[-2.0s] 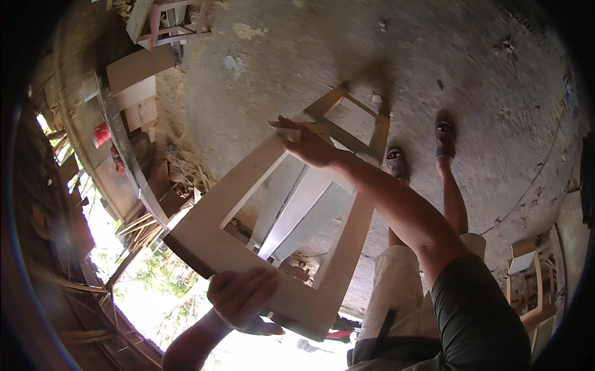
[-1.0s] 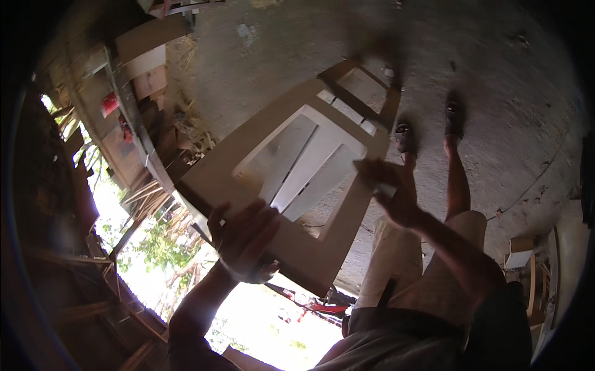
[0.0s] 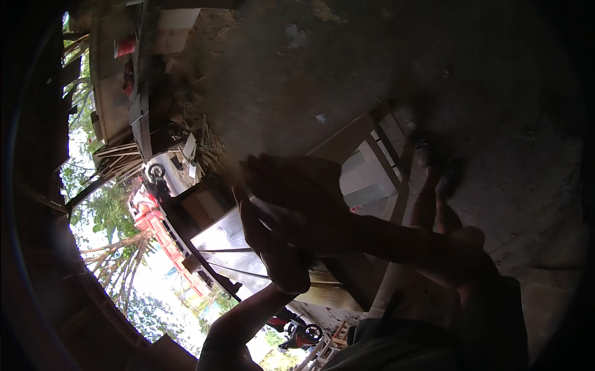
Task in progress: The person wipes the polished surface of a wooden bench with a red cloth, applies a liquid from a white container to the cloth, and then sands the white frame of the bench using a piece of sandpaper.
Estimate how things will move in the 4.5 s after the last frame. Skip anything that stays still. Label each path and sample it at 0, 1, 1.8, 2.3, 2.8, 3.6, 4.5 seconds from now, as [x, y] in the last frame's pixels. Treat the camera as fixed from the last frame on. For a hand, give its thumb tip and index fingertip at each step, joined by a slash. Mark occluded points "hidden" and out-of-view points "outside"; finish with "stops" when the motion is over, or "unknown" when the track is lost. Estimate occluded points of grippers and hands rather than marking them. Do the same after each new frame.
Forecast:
piece of sandpaper: [279, 199] [354, 124] [372, 130] [367, 125] [381, 157] [329, 176] [279, 159]
left hand: [274, 216]/[248, 189] [316, 255]/[268, 223] [318, 249]/[267, 210] [303, 280]/[256, 233] [302, 310]/[255, 257] [305, 275]/[253, 238] [274, 222]/[245, 205]
right hand: [272, 228]/[257, 178] [338, 143]/[341, 138] [359, 159]/[359, 145] [353, 147]/[358, 130] [376, 176]/[382, 162] [298, 203]/[286, 169] [268, 192]/[253, 147]

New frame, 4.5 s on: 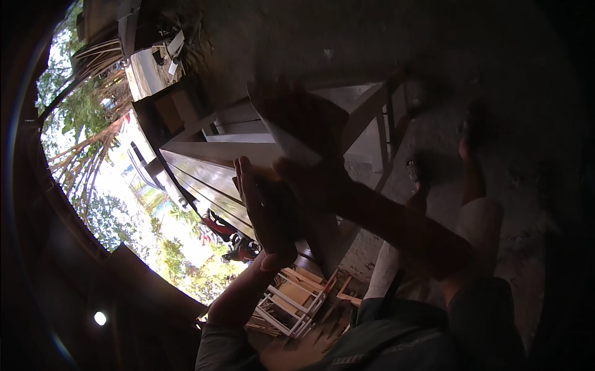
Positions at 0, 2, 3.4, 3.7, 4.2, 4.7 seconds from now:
piece of sandpaper: [297, 130] [375, 100] [375, 95] [378, 98] [389, 103] [383, 99]
left hand: [269, 188]/[240, 161] [321, 284]/[317, 210] [328, 231]/[255, 186] [317, 208]/[261, 175] [293, 202]/[263, 171] [305, 208]/[265, 174]
right hand: [274, 162]/[270, 108] [367, 116]/[359, 103] [376, 102]/[384, 101] [380, 104]/[390, 101] [384, 108]/[391, 105] [383, 126]/[394, 124]

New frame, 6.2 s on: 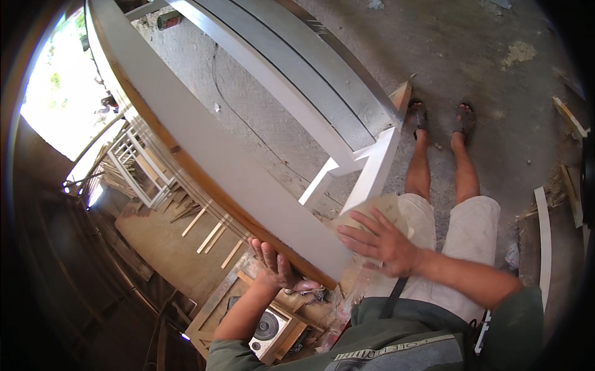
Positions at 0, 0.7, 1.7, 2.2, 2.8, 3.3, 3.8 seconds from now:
piece of sandpaper: [374, 225] [221, 127] [173, 81] [197, 110] [384, 171] [134, 73] [132, 57]
left hand: [318, 288]/[279, 254] [260, 232]/[227, 209] [268, 230]/[226, 212] [265, 235]/[227, 215] [263, 240]/[226, 217] [268, 237]/[222, 213] [131, 89]/[113, 81]
right hand: [360, 247]/[343, 226] [171, 162]/[171, 102] [158, 120]/[176, 69] [170, 150]/[176, 91] [372, 194]/[373, 166] [137, 120]/[134, 68] [138, 99]/[120, 73]

